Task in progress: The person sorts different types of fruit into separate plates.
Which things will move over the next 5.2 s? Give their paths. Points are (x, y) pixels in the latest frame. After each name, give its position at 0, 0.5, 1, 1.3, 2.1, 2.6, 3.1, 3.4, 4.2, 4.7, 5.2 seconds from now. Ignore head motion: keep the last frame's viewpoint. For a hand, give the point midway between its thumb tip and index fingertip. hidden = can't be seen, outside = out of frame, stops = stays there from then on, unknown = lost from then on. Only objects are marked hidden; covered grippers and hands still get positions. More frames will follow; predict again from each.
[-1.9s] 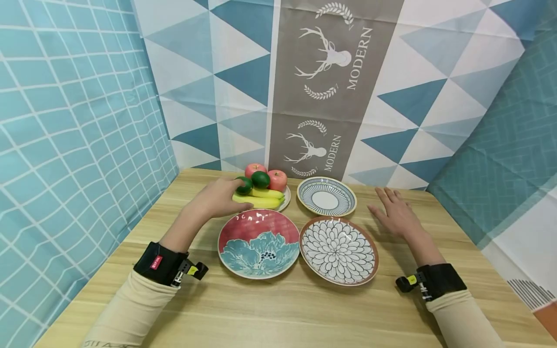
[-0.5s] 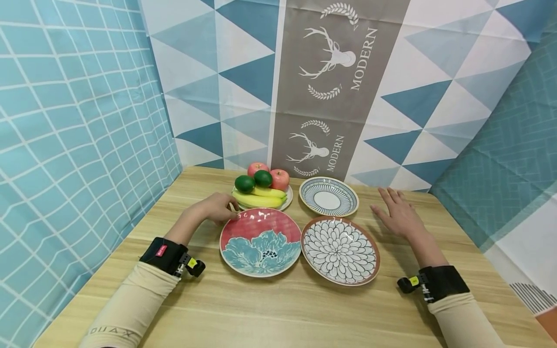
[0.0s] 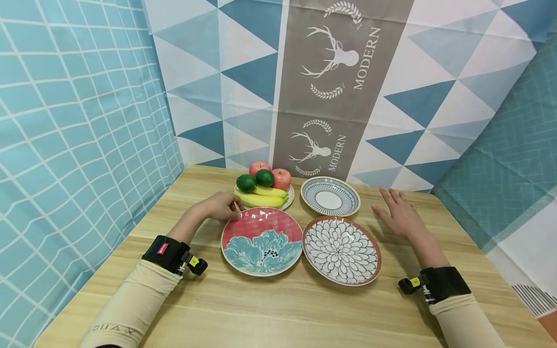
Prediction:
right hand: (375, 198) (375, 198) (373, 192) (364, 184) (323, 168) (301, 168) (278, 171) (268, 173) (254, 178) (250, 178) (250, 179)

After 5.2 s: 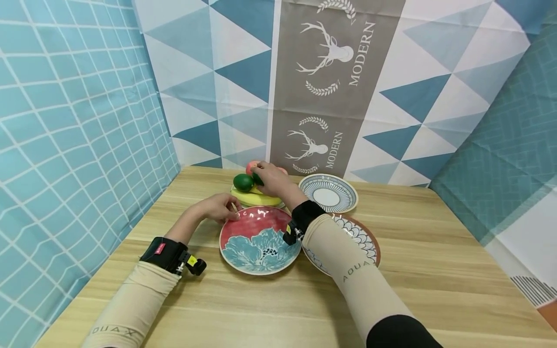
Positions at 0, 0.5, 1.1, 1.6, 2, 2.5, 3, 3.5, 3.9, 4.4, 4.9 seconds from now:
dark green avocado: (259, 179) (257, 178) (259, 178) (263, 174) (265, 173) (263, 181) (259, 200) (249, 227) (244, 241) (243, 244) (243, 247)
right hand: (247, 179) (250, 179) (250, 179) (256, 174) (256, 174) (253, 181) (249, 204) (238, 231) (233, 245) (232, 248) (230, 251)

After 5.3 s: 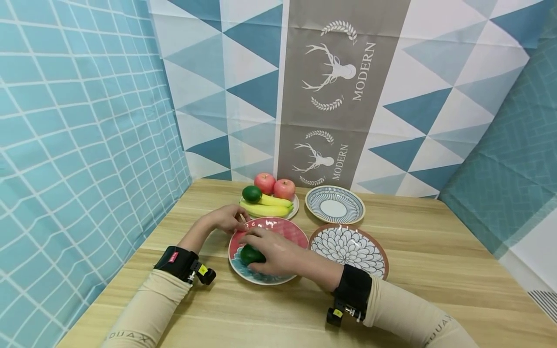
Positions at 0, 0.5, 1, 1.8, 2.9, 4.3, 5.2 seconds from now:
dark green avocado: (252, 194) (252, 194) (252, 194) (250, 195) (250, 193) (250, 195) (255, 205)
right hand: (237, 258) (235, 247) (240, 224) (241, 198) (242, 194) (240, 195) (245, 207)

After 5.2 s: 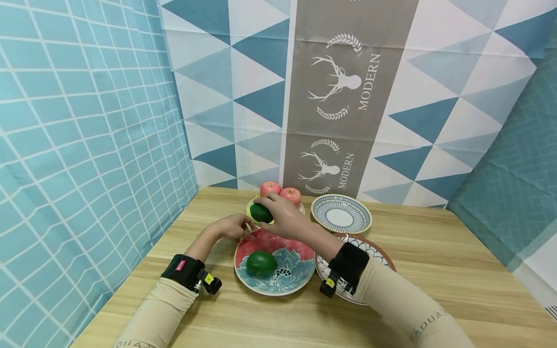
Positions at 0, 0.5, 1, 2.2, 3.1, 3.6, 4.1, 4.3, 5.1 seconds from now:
dark green avocado: (261, 213) (267, 226) (277, 237) (286, 261) stops
right hand: (252, 215) (258, 228) (267, 239) (276, 266) (276, 267) (281, 253) (298, 232) (306, 225) (336, 213)

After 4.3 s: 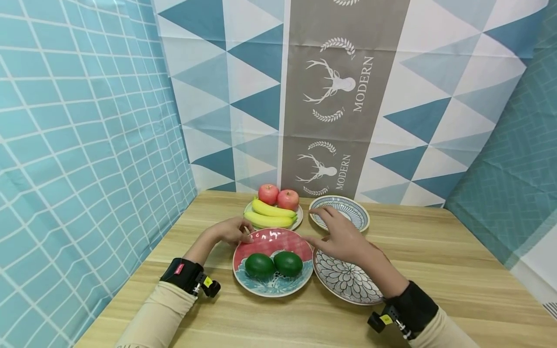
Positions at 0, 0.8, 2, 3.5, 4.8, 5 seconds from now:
left hand: (247, 241) (247, 241) (247, 241) (248, 241) (247, 235) (245, 225)
right hand: (303, 226) (332, 214) (359, 228) (360, 249) stops

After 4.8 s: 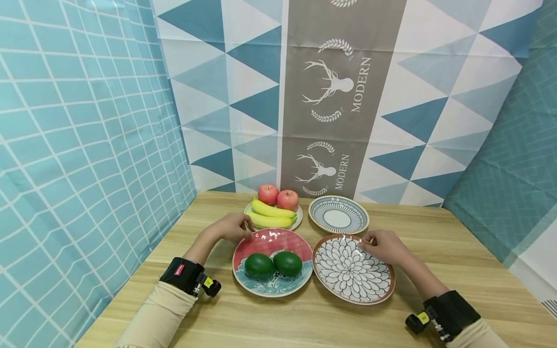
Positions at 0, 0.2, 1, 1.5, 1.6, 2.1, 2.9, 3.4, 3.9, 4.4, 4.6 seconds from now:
yellow banana: (269, 222) (269, 222) (269, 222) (271, 221) (272, 222) (271, 221) (272, 220) (270, 219) (268, 216) (276, 213) (284, 212)
left hand: (247, 235) (244, 225) (258, 219) (259, 222) (259, 223) (261, 223) (257, 220) (254, 219) (252, 216) (261, 213) (269, 214)

